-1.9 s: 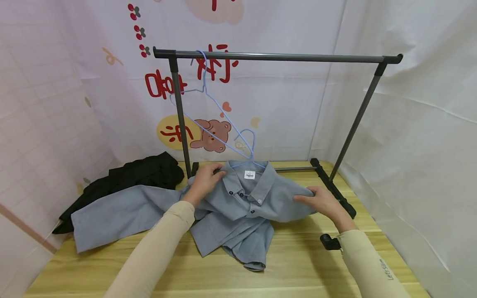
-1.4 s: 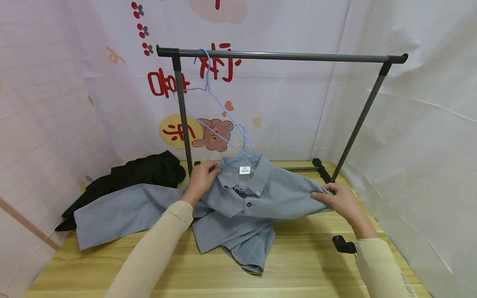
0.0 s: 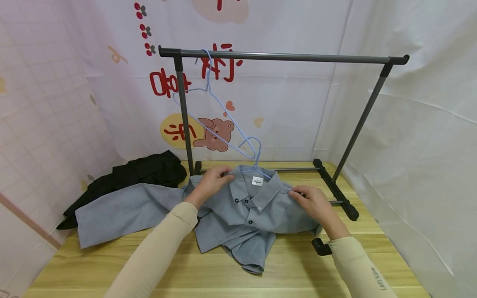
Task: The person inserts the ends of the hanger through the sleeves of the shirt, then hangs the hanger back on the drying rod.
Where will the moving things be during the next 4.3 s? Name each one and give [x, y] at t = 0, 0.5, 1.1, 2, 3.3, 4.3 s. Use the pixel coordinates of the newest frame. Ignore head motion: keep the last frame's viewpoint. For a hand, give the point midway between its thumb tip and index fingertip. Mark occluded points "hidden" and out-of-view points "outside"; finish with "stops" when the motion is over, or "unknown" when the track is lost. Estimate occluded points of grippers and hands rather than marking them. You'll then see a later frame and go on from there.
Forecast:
grey-blue button-up shirt: [244, 219] [247, 217] [257, 203] [268, 189] [265, 189] [266, 193]
light blue wire hanger: [256, 166] [266, 164] [299, 152] [317, 140] [322, 139] [320, 147]
left hand: [234, 177] [227, 171] [184, 178] unknown
right hand: [290, 194] [302, 190] [329, 187] [346, 178] [342, 178] [337, 185]

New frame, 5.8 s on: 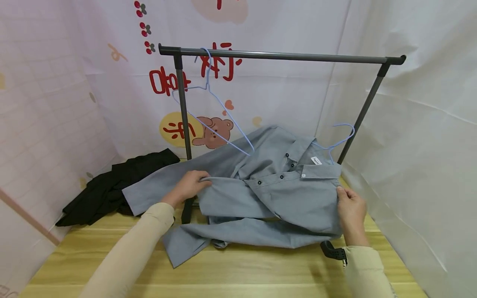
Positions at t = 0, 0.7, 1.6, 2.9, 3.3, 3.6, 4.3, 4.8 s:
light blue wire hanger: [328, 149] [340, 149] [339, 144] [353, 150] [354, 151] [353, 152] [359, 153] [351, 151]
left hand: [209, 185] [183, 216] [216, 190] [155, 163] [164, 161] [180, 191] [177, 178] [208, 251]
right hand: [341, 188] [347, 187] [348, 186] [362, 190] [360, 191] [358, 192] [359, 191] [354, 191]

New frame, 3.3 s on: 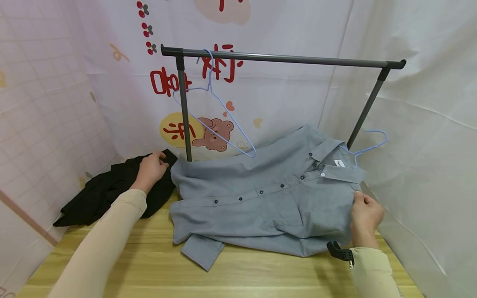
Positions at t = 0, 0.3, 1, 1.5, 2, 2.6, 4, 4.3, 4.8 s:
grey-blue button-up shirt: [272, 192] [273, 194] [273, 190] [271, 192] [271, 192] [272, 192] [287, 198] [290, 195] [301, 182]
light blue wire hanger: [354, 154] [353, 155] [359, 155] [351, 154] [353, 156] [353, 155] [364, 142] [361, 134] [369, 104]
left hand: [165, 162] [180, 192] [177, 179] [208, 253] [200, 245] [164, 227] [183, 157] [192, 147] [191, 149]
right hand: [360, 193] [358, 195] [359, 193] [354, 194] [354, 194] [353, 192] [369, 183] [372, 177] [393, 146]

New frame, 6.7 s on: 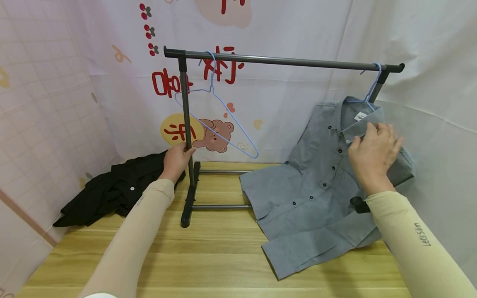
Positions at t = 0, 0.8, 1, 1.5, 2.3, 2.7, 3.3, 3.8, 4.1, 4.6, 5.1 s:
black shirt: [125, 187] [125, 187] [125, 187] [133, 189] [138, 187] [139, 188] [142, 189] [145, 193] [149, 197] [165, 202] [218, 189]
left hand: [192, 151] [184, 177] [181, 183] [139, 171] [131, 193] [132, 199] [128, 201] [124, 197] [133, 203] [169, 198] [236, 199]
right hand: [367, 130] [273, 186] [258, 197] [244, 208] [238, 210] [237, 211] [235, 212] [198, 198] [175, 194] [176, 190] [247, 189]

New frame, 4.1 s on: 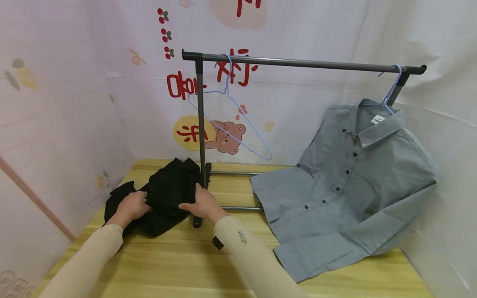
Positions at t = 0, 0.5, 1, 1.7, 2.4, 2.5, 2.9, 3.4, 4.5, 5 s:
black shirt: [162, 197] [179, 202] [232, 190] [254, 212] [255, 213] [255, 214] [250, 209] [247, 200] [245, 206] [246, 210]
left hand: [147, 203] [182, 198] [249, 201] [238, 201] [248, 208] [246, 207] [229, 191] [217, 183] [197, 191] [204, 195]
right hand: [188, 194] [189, 190] [260, 191] [298, 197] [295, 186] [294, 187] [291, 190] [292, 184] [290, 194] [288, 194]

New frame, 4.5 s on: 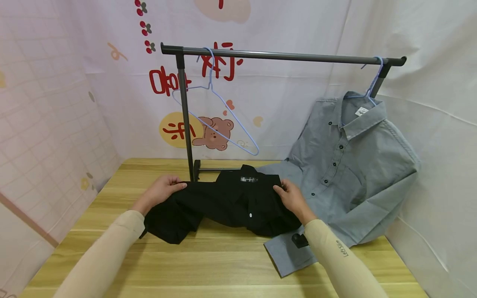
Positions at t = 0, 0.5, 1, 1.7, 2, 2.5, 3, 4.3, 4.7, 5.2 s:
black shirt: [233, 203] [234, 207] stops
left hand: [183, 190] [191, 193] [231, 196] [241, 195] [241, 196] [224, 185] [209, 196] [218, 196] [218, 192] [220, 196]
right hand: [277, 189] [276, 189] [257, 187] [256, 192] [264, 185] [272, 191] [273, 197] [278, 153] [256, 128] [236, 120]

